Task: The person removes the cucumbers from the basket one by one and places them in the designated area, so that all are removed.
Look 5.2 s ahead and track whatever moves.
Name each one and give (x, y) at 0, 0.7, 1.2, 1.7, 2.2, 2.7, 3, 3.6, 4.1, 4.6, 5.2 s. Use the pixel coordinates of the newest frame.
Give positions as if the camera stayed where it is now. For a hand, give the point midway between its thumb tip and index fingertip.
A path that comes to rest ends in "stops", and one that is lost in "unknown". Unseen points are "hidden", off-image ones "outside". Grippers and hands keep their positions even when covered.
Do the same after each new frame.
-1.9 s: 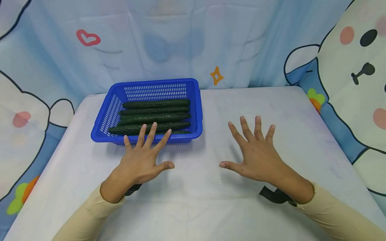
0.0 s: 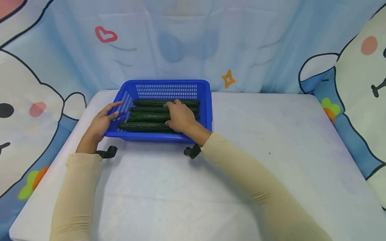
dark green cucumber: (162, 117) (162, 117) (162, 117) (164, 118) (163, 118) (164, 117) (166, 115) (169, 109) (187, 101) (220, 93) (251, 87)
right hand: (176, 116) (180, 117) (181, 117) (181, 117) (178, 119) (180, 115) (184, 112) (187, 107) (205, 100) (238, 93) (268, 87)

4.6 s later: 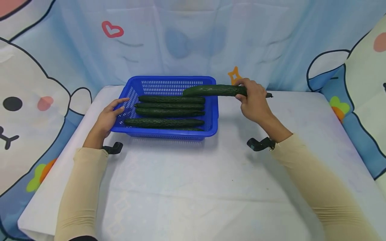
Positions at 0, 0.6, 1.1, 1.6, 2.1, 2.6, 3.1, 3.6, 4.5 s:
dark green cucumber: (227, 90) (258, 84) (253, 94) stops
right hand: (245, 91) (276, 84) (264, 91) (263, 95) (263, 95) (263, 95) (258, 91) (218, 102) (179, 121)

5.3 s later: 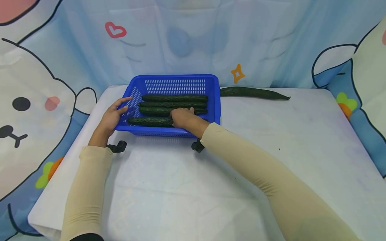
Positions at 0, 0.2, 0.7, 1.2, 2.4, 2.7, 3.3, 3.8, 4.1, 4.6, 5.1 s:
long dark green cucumber: (167, 122) (167, 122) (167, 119) (167, 116) (169, 109) (175, 104) (218, 98) (262, 91) (272, 93) (258, 100) (254, 100)
right hand: (182, 120) (182, 121) (182, 120) (182, 116) (183, 107) (190, 103) (237, 97) (275, 91) (283, 92) (266, 99) (263, 98)

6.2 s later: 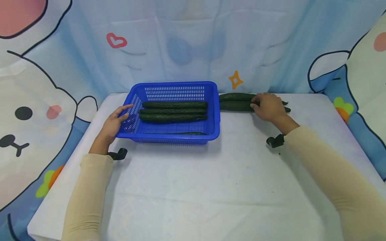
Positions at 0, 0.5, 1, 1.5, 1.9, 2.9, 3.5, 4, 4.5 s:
long dark green cucumber: (251, 106) (253, 114) (254, 114) (253, 107) (252, 104) (252, 108) stops
dark green cucumber: (184, 133) (184, 133) (184, 133) (184, 133) (184, 133) (184, 133) (184, 133) (184, 133) (174, 133)
right hand: (261, 103) (257, 111) (261, 113) (261, 106) (260, 103) (254, 103) (202, 127) (189, 130) (192, 133)

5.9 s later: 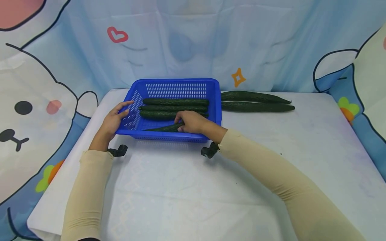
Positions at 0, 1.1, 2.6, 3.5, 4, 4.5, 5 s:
dark green cucumber: (175, 127) (172, 120) (257, 110) (246, 116) stops
right hand: (187, 126) (189, 116) (289, 108) (275, 115) (272, 113) stops

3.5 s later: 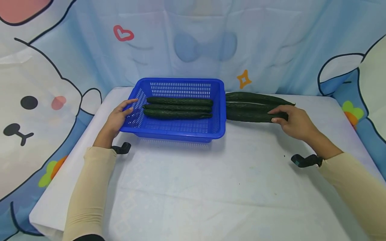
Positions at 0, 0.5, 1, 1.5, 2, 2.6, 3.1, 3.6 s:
right hand: (280, 117) (276, 114) (276, 116) (274, 116) (259, 111) (203, 119) (189, 123) (188, 95)

